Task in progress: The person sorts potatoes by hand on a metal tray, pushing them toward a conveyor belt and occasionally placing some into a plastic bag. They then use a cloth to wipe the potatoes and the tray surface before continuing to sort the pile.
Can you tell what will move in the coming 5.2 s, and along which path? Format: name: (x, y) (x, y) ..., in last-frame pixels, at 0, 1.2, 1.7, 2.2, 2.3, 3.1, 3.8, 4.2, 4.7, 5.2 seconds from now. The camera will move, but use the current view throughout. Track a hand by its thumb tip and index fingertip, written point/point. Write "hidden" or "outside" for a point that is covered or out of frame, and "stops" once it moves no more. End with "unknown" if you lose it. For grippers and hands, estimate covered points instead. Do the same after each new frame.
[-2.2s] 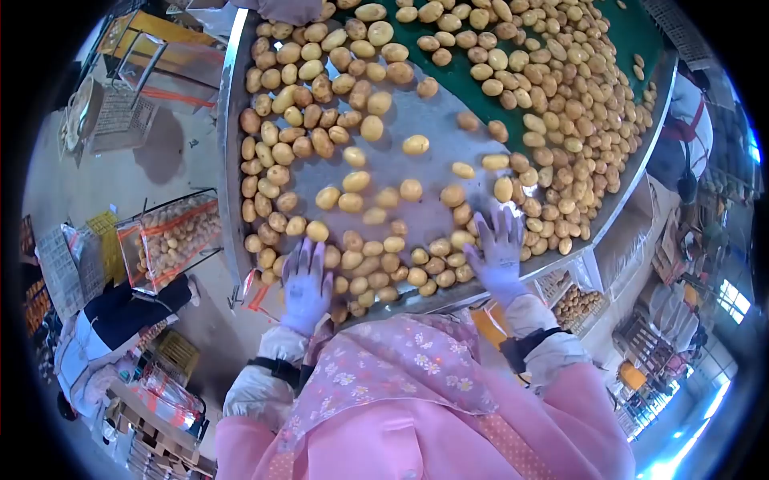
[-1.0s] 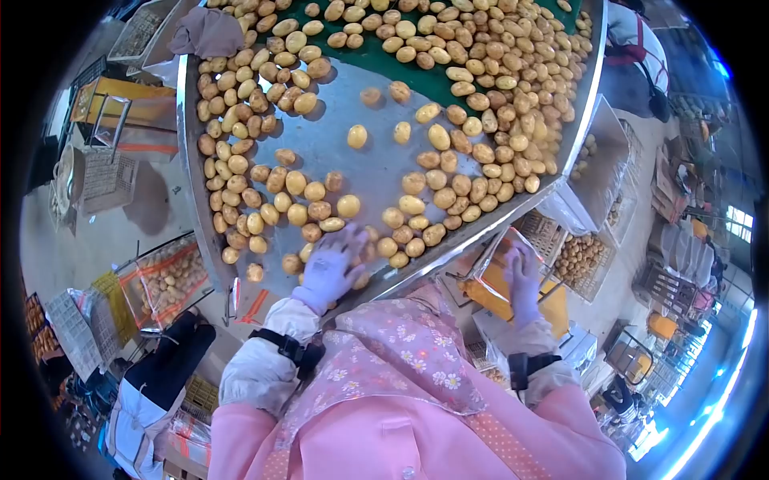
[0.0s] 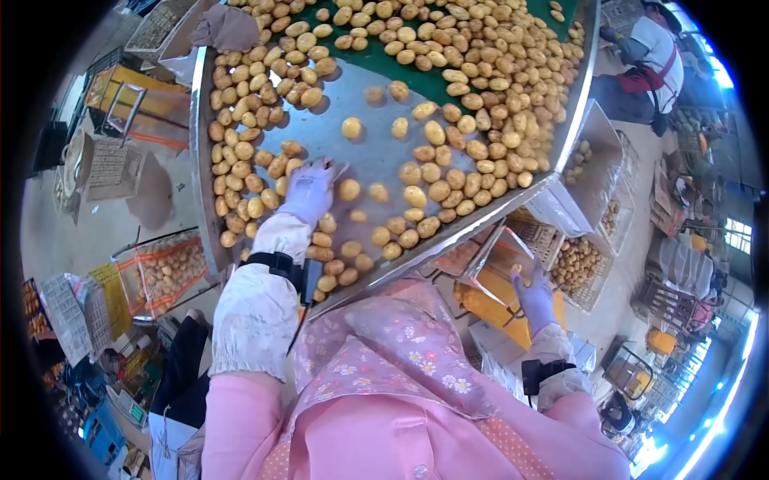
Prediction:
left hand: (332, 176)/(339, 163) (244, 168)/(243, 159) (267, 164)/(273, 134) (368, 206)/(381, 202) (376, 207)/(377, 197) (411, 246)/(416, 225) (347, 294)/(353, 268) (299, 218)/(294, 196) (348, 247)/(341, 214) (276, 230)/(270, 208)
right hand: (512, 271)/(528, 258) (352, 61)/(347, 31) (348, 115)/(341, 90) (379, 228)/(374, 207) (427, 220)/(423, 206) (446, 229)/(432, 218) (491, 266)/(490, 255) (413, 178)/(412, 160) (390, 222)/(380, 221) (559, 229)/(572, 215)

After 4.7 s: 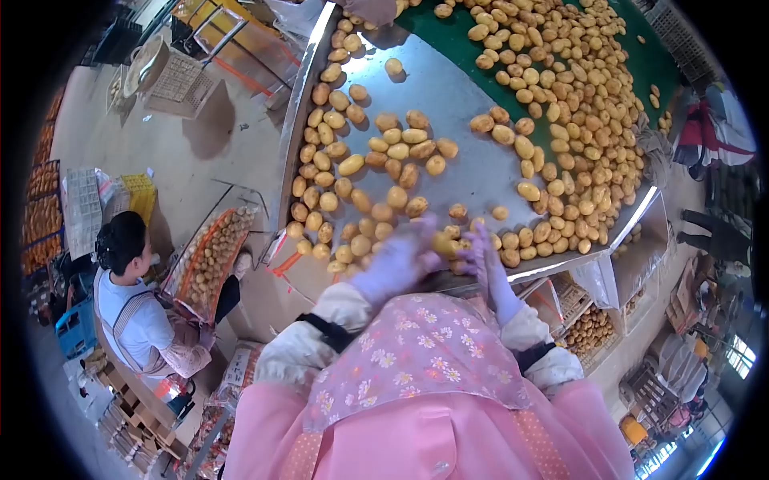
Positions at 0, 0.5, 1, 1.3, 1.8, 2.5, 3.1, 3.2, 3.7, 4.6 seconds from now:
gray-brown cloth: (655, 156) (655, 156) (655, 156) (655, 156) (655, 156) (655, 156) (589, 120) (504, 134) (369, 208) (406, 102)
left hand: (425, 255)/(430, 223) (356, 212)/(357, 190) (408, 223)/(411, 201) (469, 70)/(476, 52) outside (522, 62)/(522, 56) (367, 203)/(362, 178) (396, 214)/(382, 182) (258, 247)/(268, 226) (228, 233)/(249, 211)
right hand: (469, 246)/(459, 241) (597, 300)/(611, 291) (595, 236)/(595, 226) (613, 184)/(629, 180) (627, 76)/(628, 72) (549, 104)/(545, 90) (598, 136)/(603, 126) (551, 144)/(540, 128) (532, 152)/(511, 130) (606, 232)/(597, 220)

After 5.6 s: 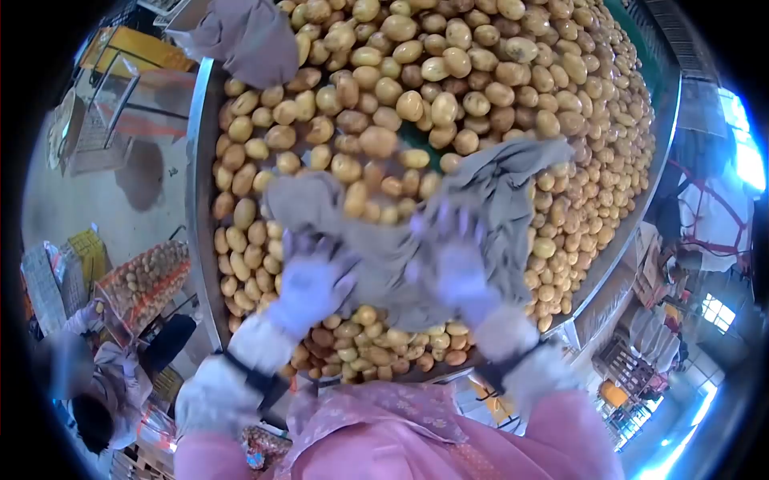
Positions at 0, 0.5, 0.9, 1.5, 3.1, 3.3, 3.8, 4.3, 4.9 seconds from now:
gray-brown cloth: (402, 252) (408, 244) (429, 250) (474, 228) (423, 342) (426, 274) (406, 80) (411, 158) (400, 312)
left hand: (352, 260)/(355, 234) (373, 236)/(371, 215) (402, 323)/(395, 309) (409, 260)/(404, 231) (371, 350)/(371, 337) (370, 292)/(366, 276) (380, 69)/(372, 58) (379, 180)/(388, 142) (364, 313)/(361, 283)
right hand: (406, 252)/(406, 213) (429, 204)/(440, 197) (451, 251)/(448, 233) (546, 216)/(552, 194) (447, 338)/(433, 324) (455, 284)/(442, 266) (416, 67)/(415, 37) (437, 170)/(427, 137) (434, 292)/(422, 276)

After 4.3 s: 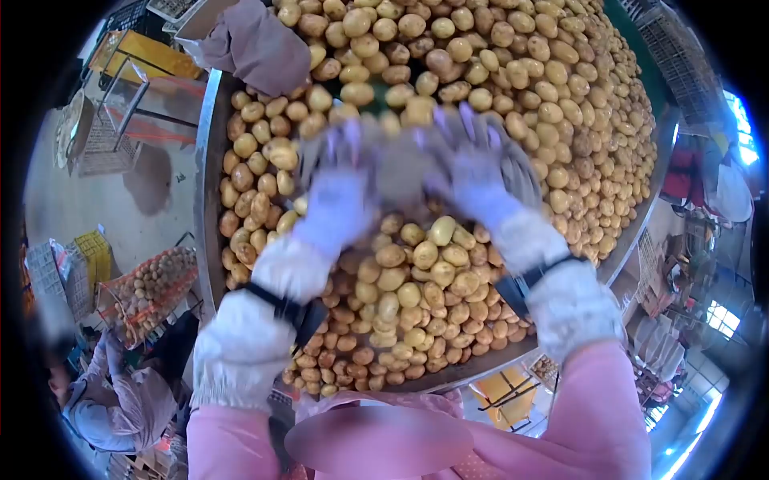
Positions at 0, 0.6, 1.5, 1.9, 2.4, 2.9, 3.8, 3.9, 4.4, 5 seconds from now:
gray-brown cloth: (402, 166) (398, 301) (326, 170) (354, 152) (386, 243) (475, 250) (525, 236) (523, 262) (465, 193) (432, 287)
left hand: (373, 188)/(381, 150) (357, 321)/(354, 291) (287, 187)/(270, 155) (317, 197)/(311, 163) (344, 298)/(344, 272) (440, 275)/(451, 242) (536, 286)/(528, 273) (537, 330)/(532, 318) (478, 248)/(466, 240) (424, 357)/(422, 350)
right hand: (432, 177)/(421, 145) (428, 301)/(416, 285) (316, 149)/(297, 124) (376, 162)/(349, 139) (420, 282)/(405, 265) (554, 278)/(550, 254) (585, 256)/(593, 236) (578, 283)/(582, 267) (520, 207)/(519, 185) (445, 305)/(450, 283)

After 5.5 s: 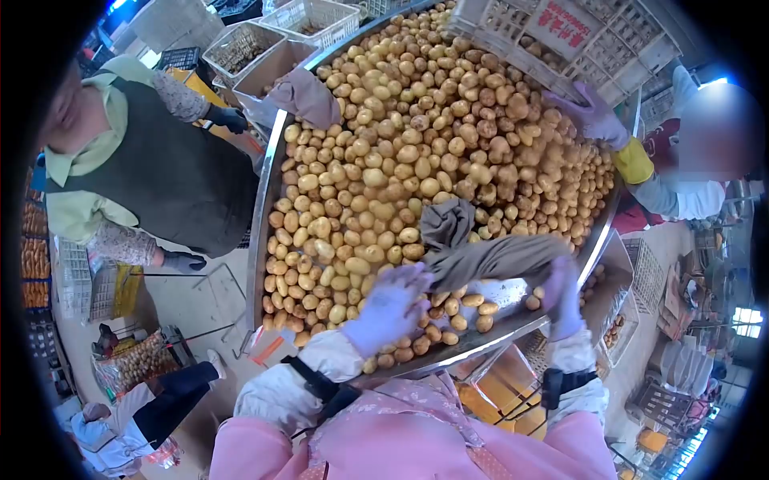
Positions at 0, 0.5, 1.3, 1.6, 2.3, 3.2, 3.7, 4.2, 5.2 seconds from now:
gray-brown cloth: (481, 252) (564, 219) (555, 224) stops
left hand: (424, 301)/(428, 279) (308, 353)/(310, 333) (295, 393)/(290, 380) (330, 370)/(335, 359) (265, 294)/(266, 281) (388, 365)/(393, 342) (338, 393)/(346, 380) (339, 369)/(342, 347) (347, 369)/(360, 350)
right hand: (556, 254)/(549, 244) (497, 254)/(506, 230) (399, 362)/(386, 344) (402, 354)/(399, 342) (333, 277)/(334, 264) (400, 343)/(394, 337) (538, 391)/(549, 380) (375, 323)/(377, 300) (467, 363)/(465, 356)

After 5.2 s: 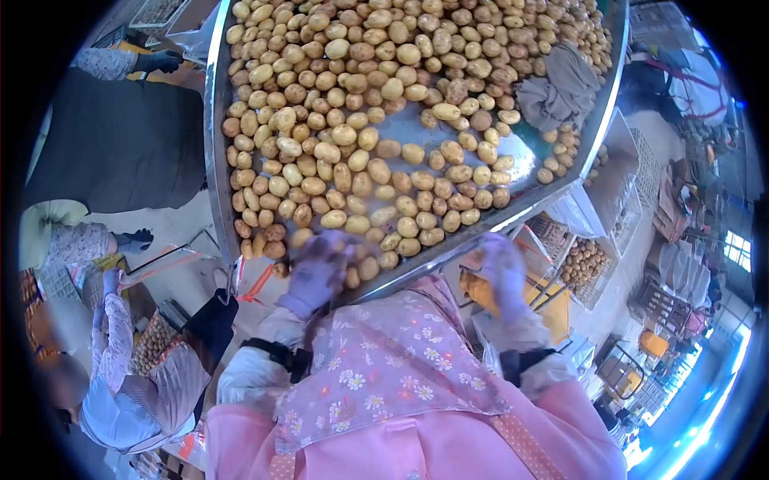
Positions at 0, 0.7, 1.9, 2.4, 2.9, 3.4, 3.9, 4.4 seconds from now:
left hand: (347, 278)/(358, 251) (310, 256)/(315, 246) (356, 181)/(358, 153) (289, 242)/(283, 217) (360, 245)/(360, 216) (300, 188)/(296, 164) (391, 248)/(404, 221) (358, 163)/(357, 132)
right hand: (485, 247)/(481, 239) (401, 155)/(402, 117) (464, 226)/(458, 204) (403, 141)/(404, 108) (468, 179)/(476, 150) (447, 128)/(459, 96) (466, 214)/(468, 204) (384, 180)/(395, 157)

